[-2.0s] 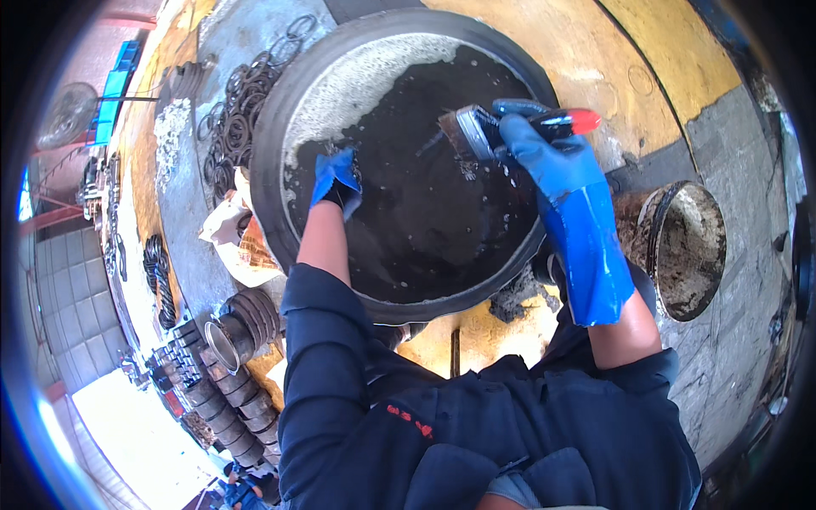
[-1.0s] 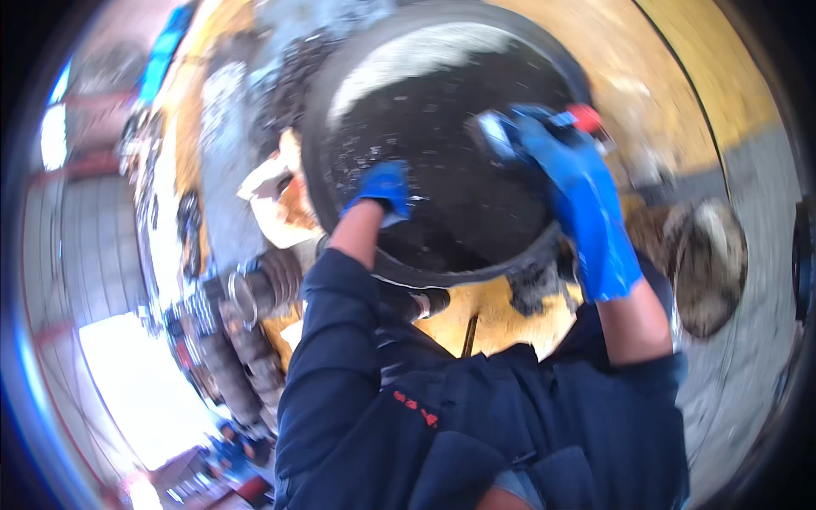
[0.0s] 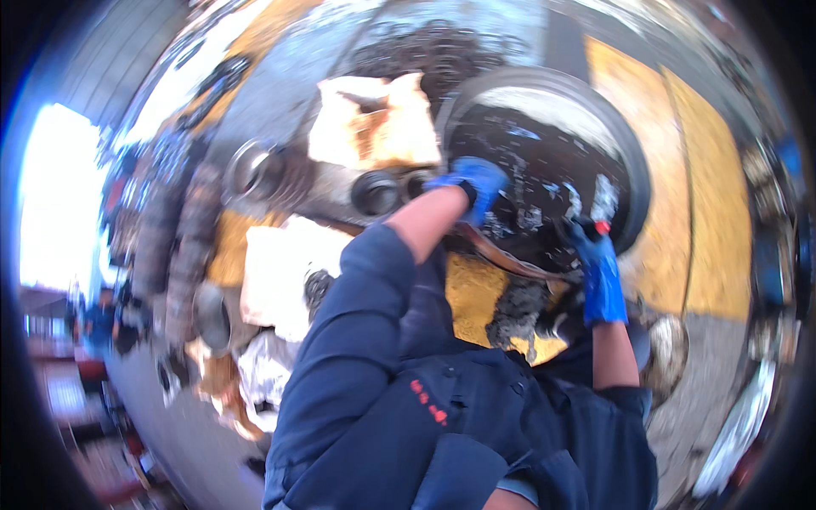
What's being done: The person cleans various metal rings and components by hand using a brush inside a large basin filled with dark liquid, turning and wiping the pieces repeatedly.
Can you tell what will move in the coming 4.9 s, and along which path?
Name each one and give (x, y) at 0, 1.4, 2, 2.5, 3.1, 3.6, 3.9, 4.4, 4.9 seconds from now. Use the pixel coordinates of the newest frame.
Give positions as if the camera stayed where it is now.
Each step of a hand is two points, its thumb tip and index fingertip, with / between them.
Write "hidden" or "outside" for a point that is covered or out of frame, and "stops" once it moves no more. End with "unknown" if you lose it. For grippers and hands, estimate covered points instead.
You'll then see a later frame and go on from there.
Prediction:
paintbrush with red-tipped black handle: (584, 231) (545, 195) (550, 206) (551, 193) (566, 220) (558, 226) (569, 227) (559, 205) (575, 212)
dark metal ring: hidden (514, 190) (525, 183) (527, 186) (524, 160) (532, 203) (527, 197) (539, 182) (526, 187)
left hand: (492, 206)/(495, 193) (511, 193)/(518, 188) (514, 174)/(510, 178) (524, 183)/(521, 181) (506, 157)/(509, 159) (522, 188)/(529, 165) (514, 190)/(514, 182) (526, 181)/(525, 179) (521, 187)/(519, 183)
right hand: (579, 228)/(577, 221) (543, 192)/(539, 191) (540, 198)/(541, 196) (546, 194)/(549, 189) (561, 209)/(555, 214) (549, 224)/(555, 215) (564, 220)/(568, 220) (555, 199)/(554, 197) (566, 200)/(564, 198)

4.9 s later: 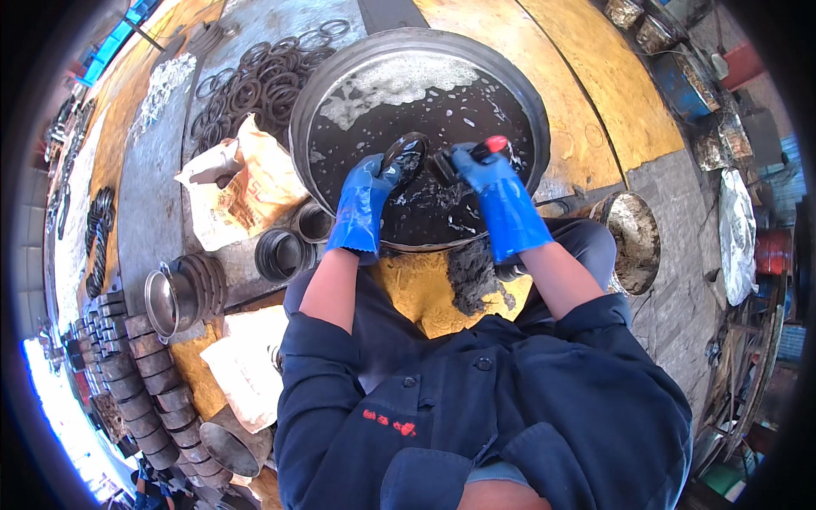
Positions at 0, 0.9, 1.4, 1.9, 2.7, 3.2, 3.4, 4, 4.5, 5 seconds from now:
paintbrush with red-tipped black handle: (465, 157) (431, 162) (418, 179) (396, 171) (405, 141) (431, 176) (445, 170) (425, 184) (409, 152) (430, 180)
dark metal ring: (403, 163) (389, 176) (401, 175) (397, 165) (387, 167) (381, 151) (392, 145) (412, 187) (387, 180) (383, 156)
left hand: (398, 167)/(394, 163) (389, 177)/(385, 159) (392, 177)/(391, 177) (385, 174)/(393, 166) (375, 161)/(379, 154) (369, 157)/(371, 145) (361, 152)/(367, 140) (408, 186)/(411, 171) (378, 158)/(384, 147) (373, 149)/(374, 137)
right hand: (450, 151)/(446, 150) (416, 171)/(419, 173) (408, 186)/(411, 183) (393, 172)/(392, 155) (403, 141)/(400, 131) (420, 174)/(422, 177) (428, 163)/(427, 168) (428, 183)/(429, 175) (412, 152)/(405, 141) (424, 175)/(423, 175)

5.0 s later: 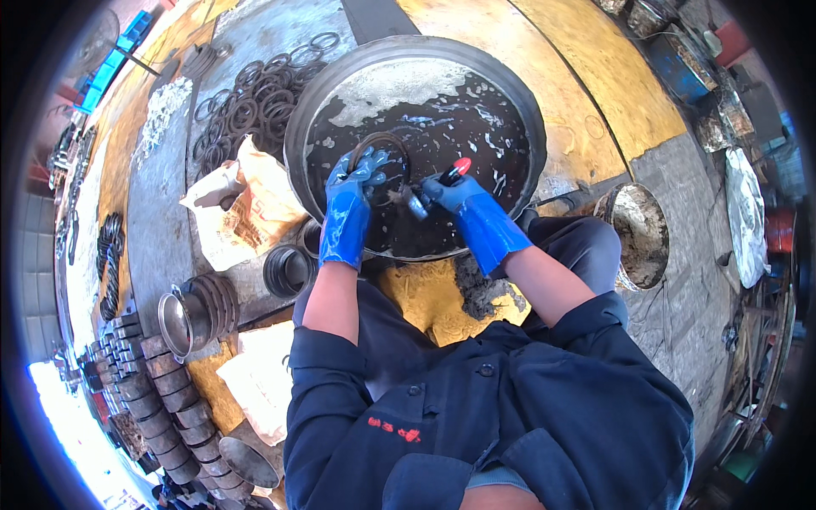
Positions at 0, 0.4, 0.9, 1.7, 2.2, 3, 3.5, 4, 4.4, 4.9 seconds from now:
paintbrush with red-tipped black handle: (430, 187) (446, 182) (419, 185) (443, 179) (429, 170) (442, 176) (477, 192) (480, 201) (473, 204) (468, 206)
dark metal ring: (380, 168) (383, 171) (394, 166) (377, 166) (379, 176) (384, 167) (386, 156) (399, 153) (417, 171) hidden
left hand: (369, 162)/(370, 150) (373, 162)/(375, 153) (389, 162)/(392, 152) (360, 161)/(361, 152) (360, 163)/(368, 156) (369, 154)/(379, 152) (382, 153)/(396, 152) (424, 185)/(423, 182) (433, 212)/(433, 205) (334, 104)/(319, 88)
right hand: (423, 183)/(422, 183) (437, 182)/(437, 179) (415, 178)/(412, 175) (430, 179)/(429, 180) (424, 168)/(424, 159) (434, 168)/(433, 169) (467, 194)/(468, 186) (471, 200)/(473, 188) stops

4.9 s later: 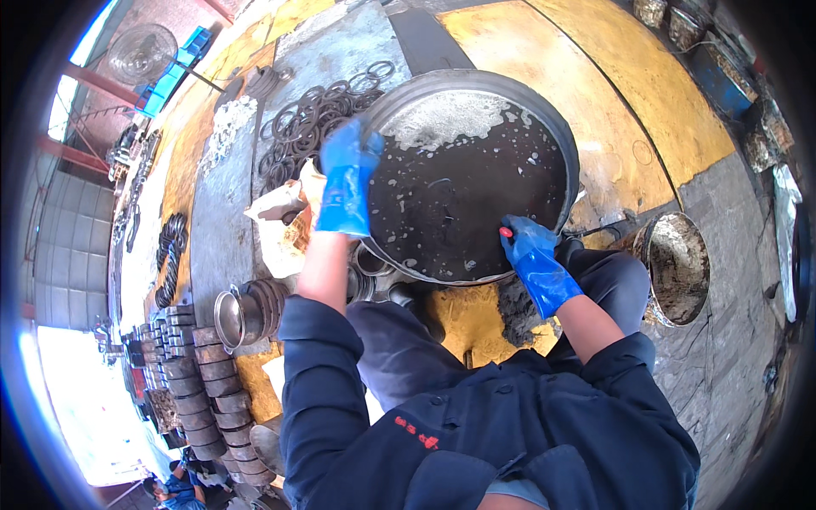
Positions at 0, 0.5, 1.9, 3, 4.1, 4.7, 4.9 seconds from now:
paintbrush with red-tipped black handle: (509, 236) (504, 248) (475, 225) (474, 192) (500, 194) (478, 175) (447, 170)
dark metal ring: hidden hidden hidden (440, 213) (425, 199) (429, 200) (433, 203)
left hand: (384, 137)/(370, 122) (417, 199)/(412, 188) (452, 239)/(451, 223) (417, 222)/(421, 217) (415, 202)/(416, 201) stops
right hand: (507, 233)/(510, 222) (503, 247)/(505, 228) (493, 237)/(499, 230) (462, 186)/(459, 192) (483, 191)/(485, 186) (468, 180)/(466, 169) (442, 180)/(433, 167)

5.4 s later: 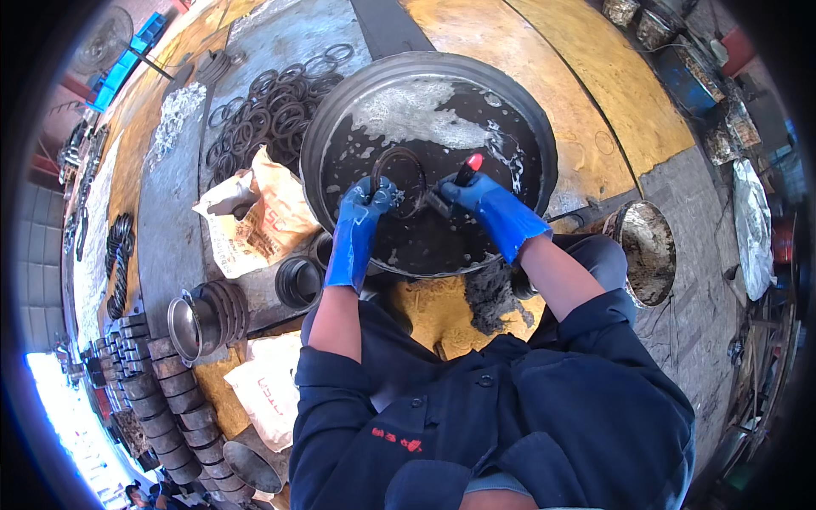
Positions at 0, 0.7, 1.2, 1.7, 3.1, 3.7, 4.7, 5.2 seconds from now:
paintbrush with red-tipped black handle: (450, 187) (459, 196) (453, 167) (461, 172) (445, 207) (438, 176) (463, 185) (469, 192)
dark metal ring: (399, 182) (422, 205) (405, 201) (391, 193) (392, 190) (400, 202) (411, 182) (406, 206)
left hand: (393, 190)/(394, 182) (408, 197)/(401, 171) (399, 194)/(396, 182) (384, 183)/(386, 173) (386, 183)/(382, 170) (396, 187)/(396, 175) (395, 180)/(383, 162) (412, 193)/(411, 183)
right hand: (443, 185)/(442, 183) (451, 203)/(454, 193) (448, 159)/(443, 160) (458, 166)/(451, 174) (437, 206)/(435, 204) (428, 171)/(423, 159) (446, 197)/(446, 193) (462, 199)/(465, 190)

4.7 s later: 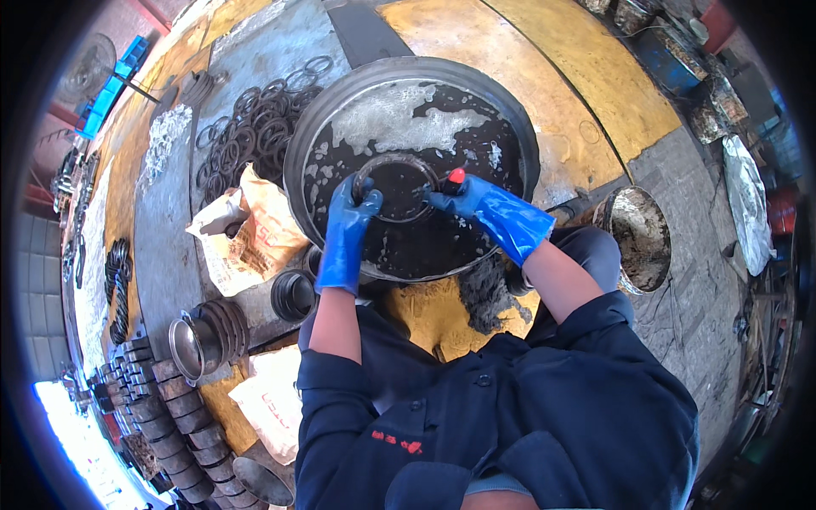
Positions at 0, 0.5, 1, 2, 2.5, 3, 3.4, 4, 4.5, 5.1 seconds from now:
paintbrush with red-tipped black handle: (449, 187) (456, 194) (430, 167) (439, 179) (409, 209) (415, 212) (426, 195) (456, 191) (447, 186) (457, 178)
dark metal ring: (396, 189) (393, 213) (390, 204) (401, 187) (385, 199) (376, 197) (388, 202) (407, 217) (422, 216) (411, 208)
left hand: (380, 188)/(368, 170) (398, 199)/(397, 189) (380, 190)/(378, 177) (392, 182)/(392, 171) (390, 195)/(389, 179) (366, 187)/(366, 177) (375, 189)/(376, 179) (402, 211)/(390, 191) (403, 224)/(404, 219) (402, 211)/(403, 202)
right hand: (432, 201)/(432, 197) (449, 201)/(453, 192) (423, 175)/(418, 166) (423, 189)/(425, 185) (414, 211)/(413, 199) (411, 209)/(405, 207) (428, 198)/(415, 185) (445, 190)/(443, 188) (433, 185)/(429, 181) (447, 172)/(446, 179)

